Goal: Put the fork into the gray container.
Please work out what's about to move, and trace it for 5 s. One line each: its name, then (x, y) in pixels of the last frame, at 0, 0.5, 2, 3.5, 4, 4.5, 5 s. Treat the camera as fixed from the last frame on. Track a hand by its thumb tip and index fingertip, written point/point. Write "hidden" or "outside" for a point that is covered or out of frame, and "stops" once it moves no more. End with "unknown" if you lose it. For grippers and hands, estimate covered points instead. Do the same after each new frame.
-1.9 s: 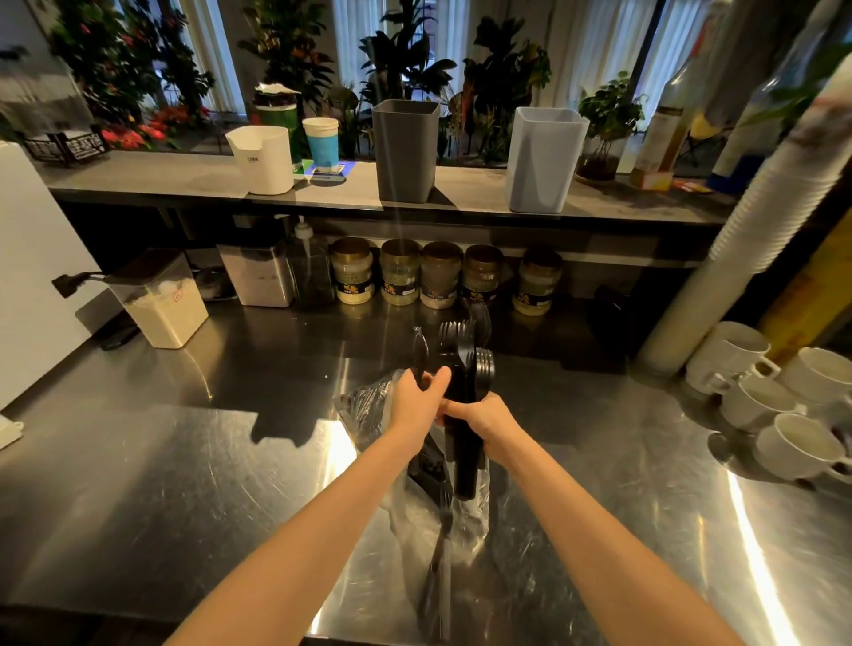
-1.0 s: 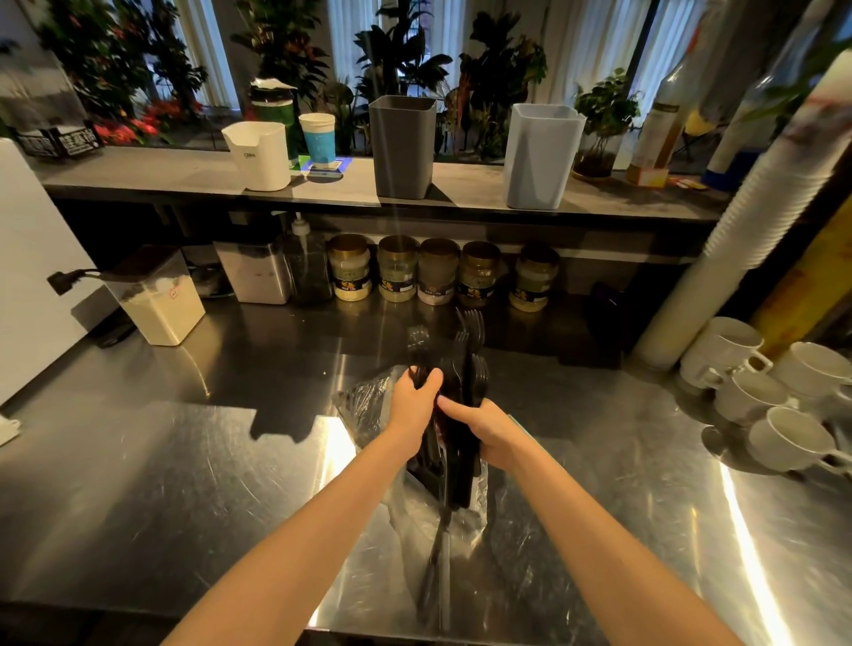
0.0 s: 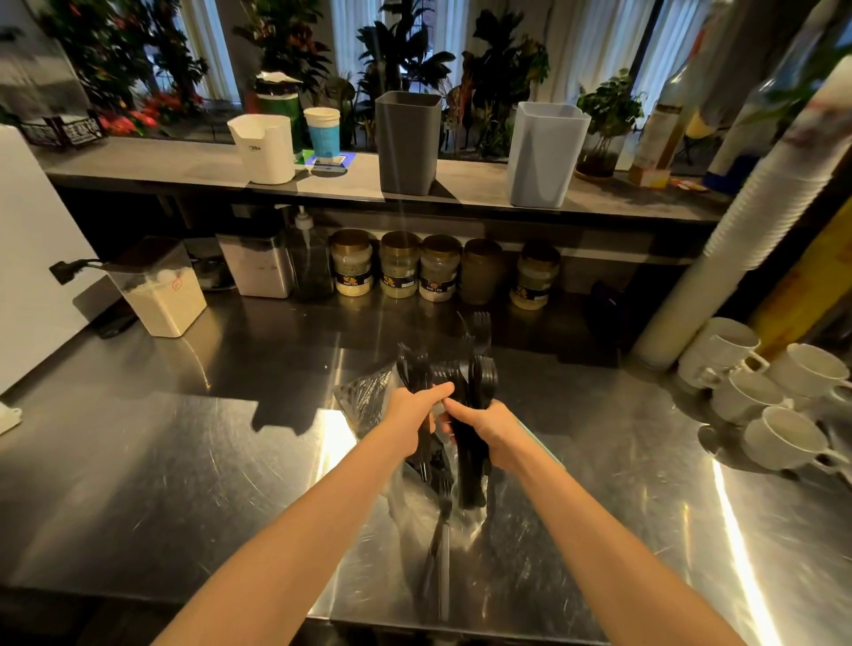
bunch of black plastic forks: (461, 410) (463, 404) (458, 398) (453, 405) (459, 403) (454, 405) (445, 399)
left hand: (452, 388)/(440, 402) (409, 365)/(415, 381) (442, 365)/(446, 374) (461, 373)/(452, 378) (443, 366)/(431, 375) (463, 369)/(449, 380) (465, 362)/(468, 374)
right hand: (441, 403)/(437, 413) (453, 391)/(442, 393) (445, 393)/(444, 402) (451, 387)/(443, 397) (475, 377)/(465, 393) (468, 365)/(449, 375) (450, 373)/(459, 359)

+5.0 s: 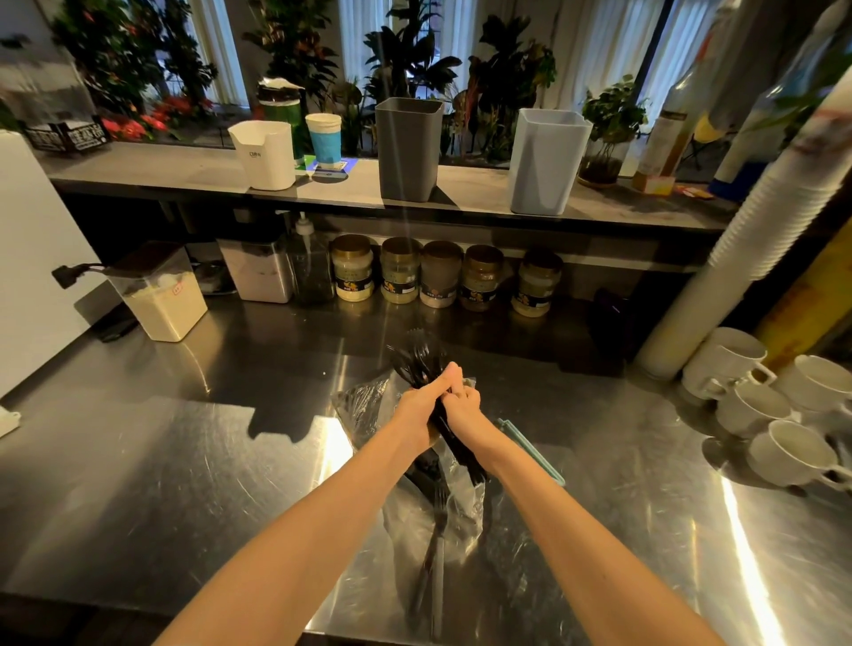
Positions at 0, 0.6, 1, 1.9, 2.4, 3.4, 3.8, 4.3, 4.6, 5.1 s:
bunch of black plastic forks: (441, 410) (432, 370) (438, 353) (442, 261) (423, 191) (394, 38) (404, 38) (418, 73) (425, 92) (419, 114)
left hand: (461, 373)/(464, 385) (458, 351)/(442, 344) (466, 356)/(453, 340) (469, 250)/(474, 250) (447, 197)/(444, 193) (412, 41)/(409, 48) (413, 27)/(408, 28) unknown
right hand: (445, 384)/(456, 369) (467, 399)/(432, 419) (456, 379)/(427, 377) (424, 319)/(423, 307) (395, 250)/(402, 232) (388, 100)/(401, 78) (416, 18)/(405, 31) unknown

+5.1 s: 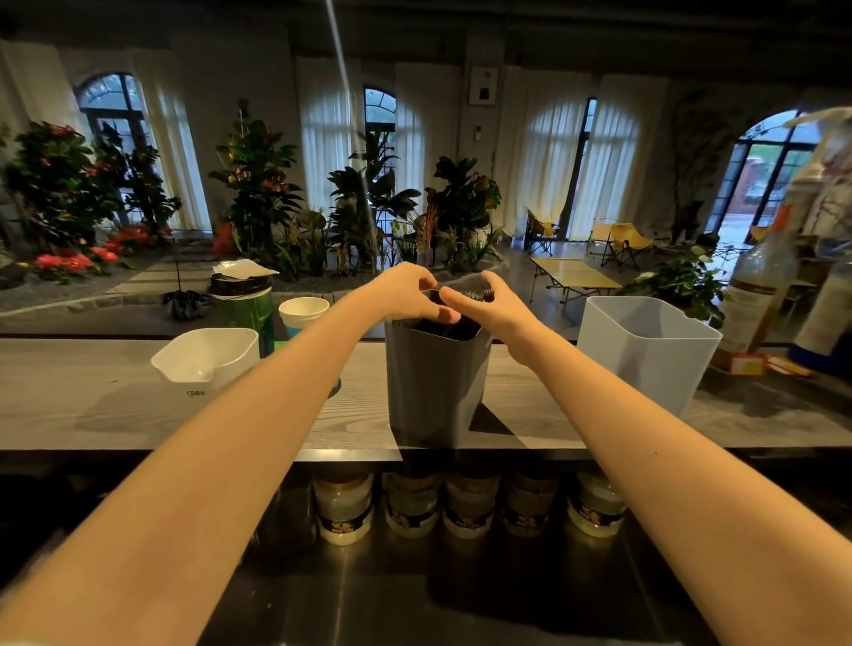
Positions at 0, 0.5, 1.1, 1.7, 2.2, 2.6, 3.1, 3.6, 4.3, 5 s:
left hand: (457, 312)/(439, 291) (432, 316)/(404, 288) (432, 353)/(393, 316) outside outside outside outside outside outside outside
right hand: (438, 292)/(482, 269) (433, 361)/(492, 319) (486, 426)/(515, 384) outside outside outside outside outside outside outside

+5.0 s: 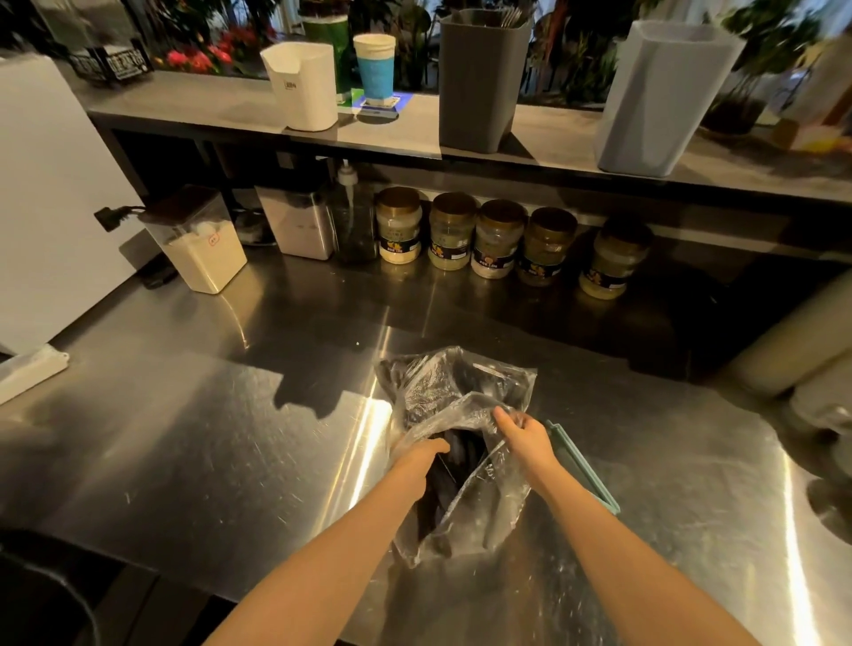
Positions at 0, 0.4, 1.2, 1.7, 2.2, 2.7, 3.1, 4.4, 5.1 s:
bunch of black plastic forks: (442, 480) (441, 489) (439, 493) (432, 514) (405, 559) (409, 549) (430, 480) (488, 379) (498, 385)
clear plastic bag: (458, 450) (457, 445) (454, 446) (455, 443) (457, 453) (455, 471) stops
left hand: (452, 451)/(439, 451) (448, 460)/(449, 462) (453, 471)/(454, 480) (450, 492)/(454, 496) (442, 553)/(439, 560) (453, 572)/(459, 573) (467, 508)/(468, 512) (487, 365)/(510, 367) (476, 372)/(488, 372)
right hand: (494, 411)/(493, 418) (486, 409)/(487, 418) (489, 421)/(491, 433) (484, 445)/(523, 425) (489, 474)/(487, 491) (448, 473)/(415, 477) (474, 413)/(449, 394) (493, 349)/(461, 351) (497, 363)/(488, 356)

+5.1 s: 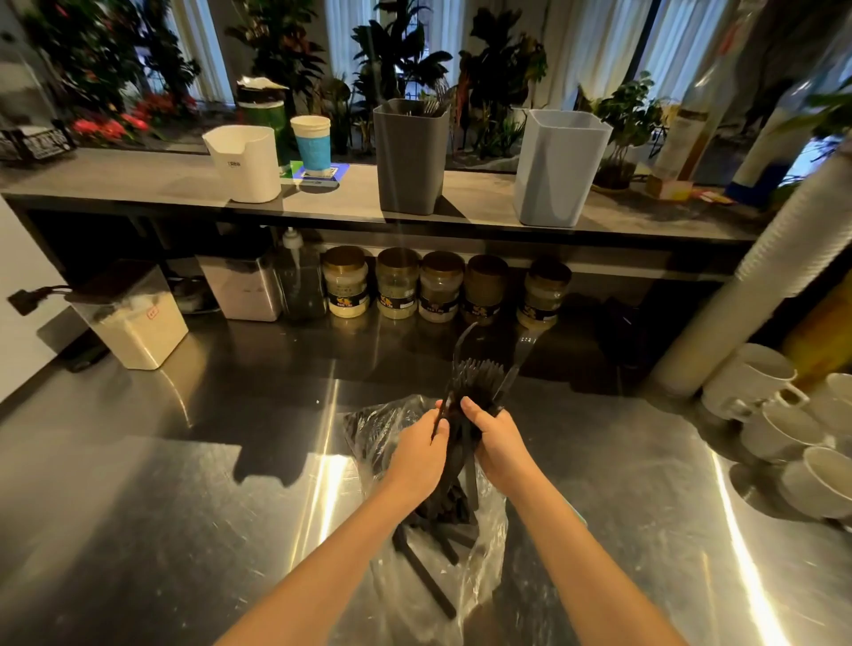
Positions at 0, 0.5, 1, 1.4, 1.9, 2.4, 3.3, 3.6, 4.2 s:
bunch of black plastic forks: (463, 424) (471, 424) (464, 415) (454, 420) (450, 437) (448, 431) (440, 446) (428, 438) (414, 436)
left hand: (442, 414)/(452, 412) (435, 401)/(434, 419) (451, 416)/(462, 394) (455, 397)/(453, 407) (419, 388)/(428, 409) (462, 400)/(448, 404) (445, 402)/(437, 410) (413, 389)/(421, 393) (421, 383)/(412, 385)
right hand: (459, 403)/(450, 398) (465, 399)/(455, 404) (460, 385)/(462, 394) (444, 395)/(445, 393) (454, 401)/(439, 409) (436, 431)/(426, 432) (426, 427)/(418, 412) (449, 412)/(436, 408) (421, 435)/(424, 455)

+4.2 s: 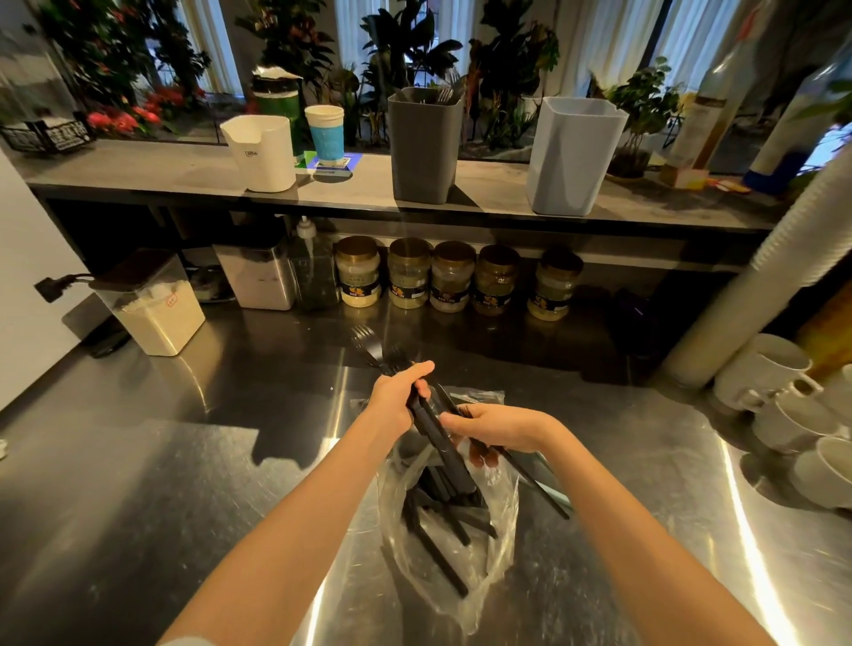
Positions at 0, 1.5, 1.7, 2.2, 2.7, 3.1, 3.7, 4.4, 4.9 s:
bunch of black plastic forks: (429, 420) (441, 399) (441, 398) (450, 404) (454, 406) (449, 412) (470, 390) (482, 365) (478, 362)
left hand: (435, 369)/(426, 370) (468, 353)/(457, 356) (469, 359)/(459, 351) (470, 366)/(459, 358) (436, 316)/(442, 319) (433, 326)/(446, 326) (420, 351)/(448, 363) (443, 369)/(472, 384) (429, 382)/(436, 372)
right hand: (436, 418)/(438, 438) (413, 413)/(412, 393) (416, 416)/(413, 410) (427, 417)/(423, 414) (431, 414)/(439, 412) (420, 411)/(421, 405) (447, 370)/(447, 375) (462, 343)/(473, 339) (454, 346)/(462, 335)

